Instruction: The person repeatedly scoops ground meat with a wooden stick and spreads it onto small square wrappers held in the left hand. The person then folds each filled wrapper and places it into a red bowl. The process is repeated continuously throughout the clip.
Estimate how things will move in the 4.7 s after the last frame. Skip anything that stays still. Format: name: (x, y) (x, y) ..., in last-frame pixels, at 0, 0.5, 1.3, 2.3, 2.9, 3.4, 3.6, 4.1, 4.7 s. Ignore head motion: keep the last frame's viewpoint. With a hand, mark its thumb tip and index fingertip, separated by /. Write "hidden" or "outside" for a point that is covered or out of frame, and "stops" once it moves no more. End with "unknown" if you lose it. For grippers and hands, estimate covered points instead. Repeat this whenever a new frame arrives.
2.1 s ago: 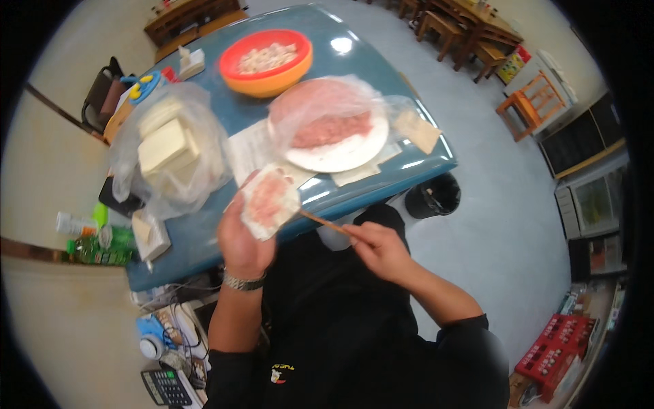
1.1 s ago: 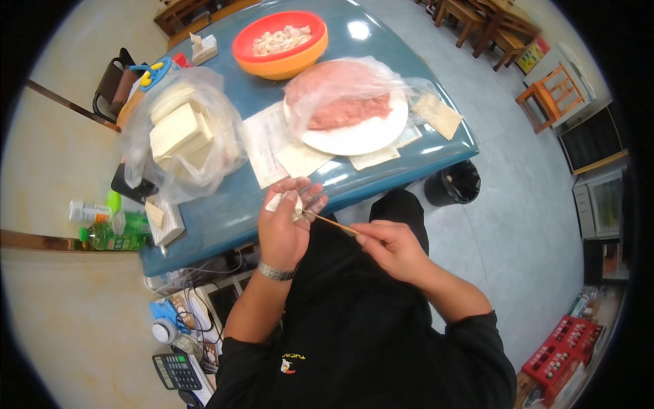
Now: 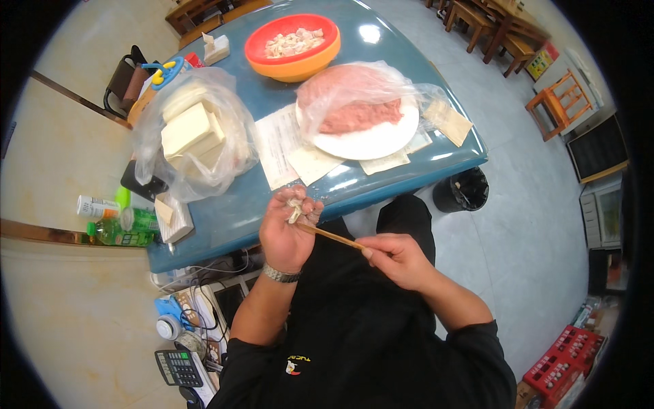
flat wooden stick: (333, 237) (335, 228) (396, 95) (384, 98) (381, 101) (382, 100) (383, 100) (381, 101) (380, 106)
square wonton wrapper: (294, 211) (296, 203) (256, 50) hidden hidden hidden hidden hidden hidden
small stack of wonton wrappers: (187, 129) (187, 129) (187, 129) (187, 129) (198, 124) (170, 116) (183, 126) (190, 134) (193, 131)
left hand: (290, 209)/(291, 196) (296, 206)/(295, 190) (256, 51)/(267, 40) (205, 141)/(193, 130) (194, 127)/(189, 130) (144, 103)/(152, 109) (145, 104)/(155, 108) (172, 153)/(175, 148) (198, 140)/(194, 139)
right hand: (366, 251)/(356, 242) (361, 244)/(353, 234) (411, 131)/(411, 123) (403, 129)/(403, 125) (402, 130)/(402, 126) stops

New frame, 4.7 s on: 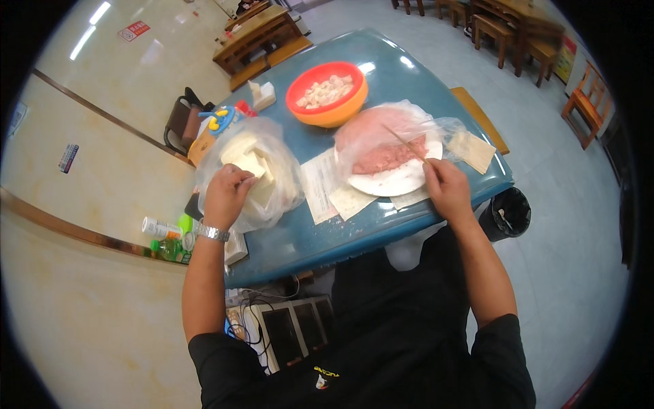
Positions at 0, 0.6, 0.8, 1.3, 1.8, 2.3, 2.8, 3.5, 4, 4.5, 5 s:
flat wooden stick: (406, 144) (403, 143) (406, 142) (394, 166) (401, 165) (408, 170) (408, 173) (422, 171) (399, 187) (427, 176) (396, 197)
square wonton wrapper: (248, 165) (217, 168) (232, 184) (365, 264) (358, 264) (351, 264) (358, 238) (378, 212) stops
left hand: (252, 180)/(248, 179) (203, 169)/(211, 166) (205, 192)/(217, 173) (346, 253)/(353, 241) (333, 259)/(344, 246) (325, 258)/(340, 246) (334, 229)/(350, 214) (355, 200)/(365, 187) (361, 195)/(367, 181) stops
right hand: (426, 168)/(426, 162) (425, 167)/(426, 162) (427, 168)/(428, 162) (432, 172)/(413, 164) (436, 169)/(417, 161) (440, 167)/(424, 163) (442, 176)/(431, 171) (449, 181)/(441, 175) (431, 199)/(424, 191) (455, 189)/(449, 184) (428, 219)/(420, 204)

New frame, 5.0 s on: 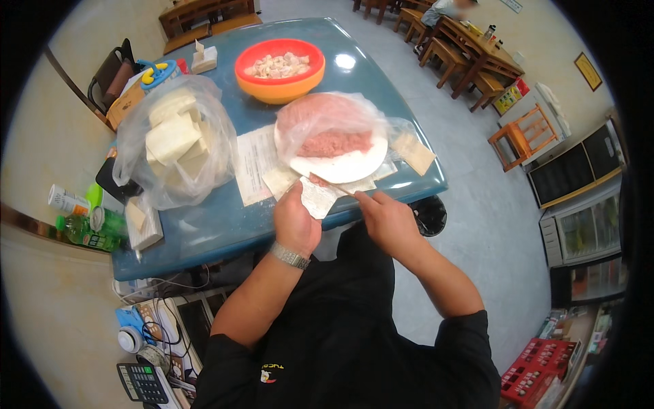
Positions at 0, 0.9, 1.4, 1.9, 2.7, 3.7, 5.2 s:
flat wooden stick: (335, 186) (322, 213) (318, 214) (316, 227) (309, 227) (352, 164) (322, 234)
square wonton wrapper: (319, 198) (295, 206) (294, 208) (281, 207) (276, 207) (271, 215) (284, 233)
left hand: (299, 179)/(305, 167) (267, 198)/(287, 181) (266, 200)/(285, 182) (252, 202)/(270, 180) (246, 199)/(267, 178) (245, 205)/(264, 189) (284, 213)/(289, 212)
right hand: (366, 211)/(359, 195) (357, 241)/(348, 221) (349, 241)/(341, 224) (341, 249)/(327, 243) (334, 244)/(321, 240) (380, 180)/(376, 172) (351, 247)/(345, 235)

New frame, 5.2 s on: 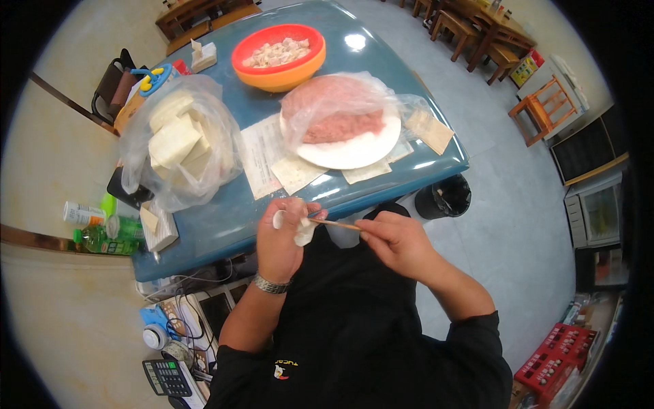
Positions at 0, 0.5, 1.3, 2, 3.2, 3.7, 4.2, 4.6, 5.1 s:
flat wooden stick: (336, 224) (334, 233) (326, 239) (325, 238) (345, 224) (353, 220) (338, 206) (345, 215) (370, 181)
square wonton wrapper: (296, 225) (287, 218) (286, 224) (295, 217) (289, 145) hidden hidden hidden hidden
square wonton wrapper: hidden hidden hidden hidden hidden hidden (182, 131) (184, 136) (175, 172)
left hand: (295, 205)/(300, 203) (301, 207)/(297, 203) (278, 220)/(284, 207) (289, 213)/(293, 202) (287, 127)/(291, 119) (211, 104)/(210, 93) (187, 149)/(182, 146) (181, 141)/(177, 144) (138, 178)/(154, 149)
right hand: (367, 235)/(360, 224) (363, 249)/(357, 238) (353, 255)/(347, 244) (357, 255)/(351, 245) (374, 246)/(370, 234) (377, 240)/(373, 230) (365, 225)/(361, 215) (369, 234)/(366, 223) (396, 208)/(393, 197)

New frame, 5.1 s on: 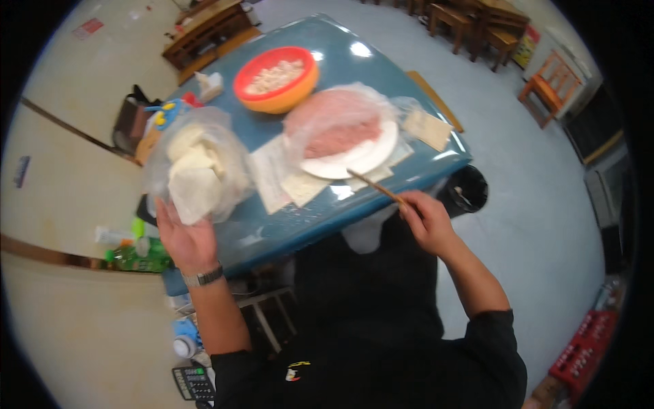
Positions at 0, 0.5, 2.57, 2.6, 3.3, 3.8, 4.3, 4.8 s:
flat wooden stick: (375, 186) (400, 121) (395, 132) (396, 132) (393, 146) (369, 184) (358, 202) (342, 227)
square wonton wrapper: (195, 193) (320, 242) (346, 200) (346, 199) (346, 196) (349, 196) (339, 201) (330, 206)
left hand: (163, 200)/(175, 175) (302, 229)/(306, 220) (327, 189)/(335, 175) (325, 189)/(335, 174) (326, 184)/(331, 169) (327, 181)/(336, 168) (316, 195)/(326, 178) (304, 201)/(318, 184)
right hand: (403, 209)/(399, 199) (434, 118)/(417, 113) (431, 130)/(414, 124) (431, 131)/(414, 125) (426, 156)/(417, 151) (402, 200)/(389, 185) (393, 229)/(379, 207) (378, 249)/(364, 232)

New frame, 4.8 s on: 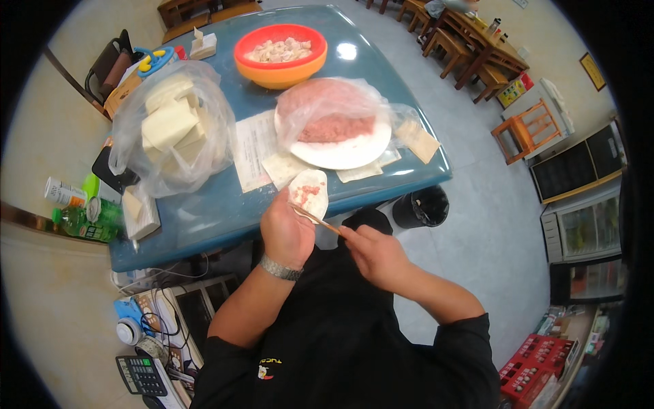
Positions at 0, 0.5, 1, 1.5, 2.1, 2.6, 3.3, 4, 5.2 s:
flat wooden stick: (318, 220) (323, 210) (326, 205) (326, 203) (316, 202) (328, 215) (330, 214) (316, 227) (311, 231)
square wonton wrapper: (308, 196) (298, 194) (297, 196) (290, 198) (282, 197) (269, 192) (275, 193) (266, 212) (276, 217)
left hand: (282, 186)/(297, 170) (269, 185)/(288, 167) (268, 185)/(290, 168) (261, 188)/(283, 171) (250, 187)/(271, 166) (239, 182)/(259, 164) (244, 181)/(266, 166) (275, 200)/(272, 186) (267, 212)/(274, 198)
right hand: (352, 247)/(341, 228) (365, 233)/(352, 214) (356, 228)/(346, 216) (354, 229)/(341, 220) (344, 228)/(330, 221) (351, 238)/(341, 226) (356, 237)/(350, 223) (350, 246)/(343, 234) (341, 252)/(332, 243)

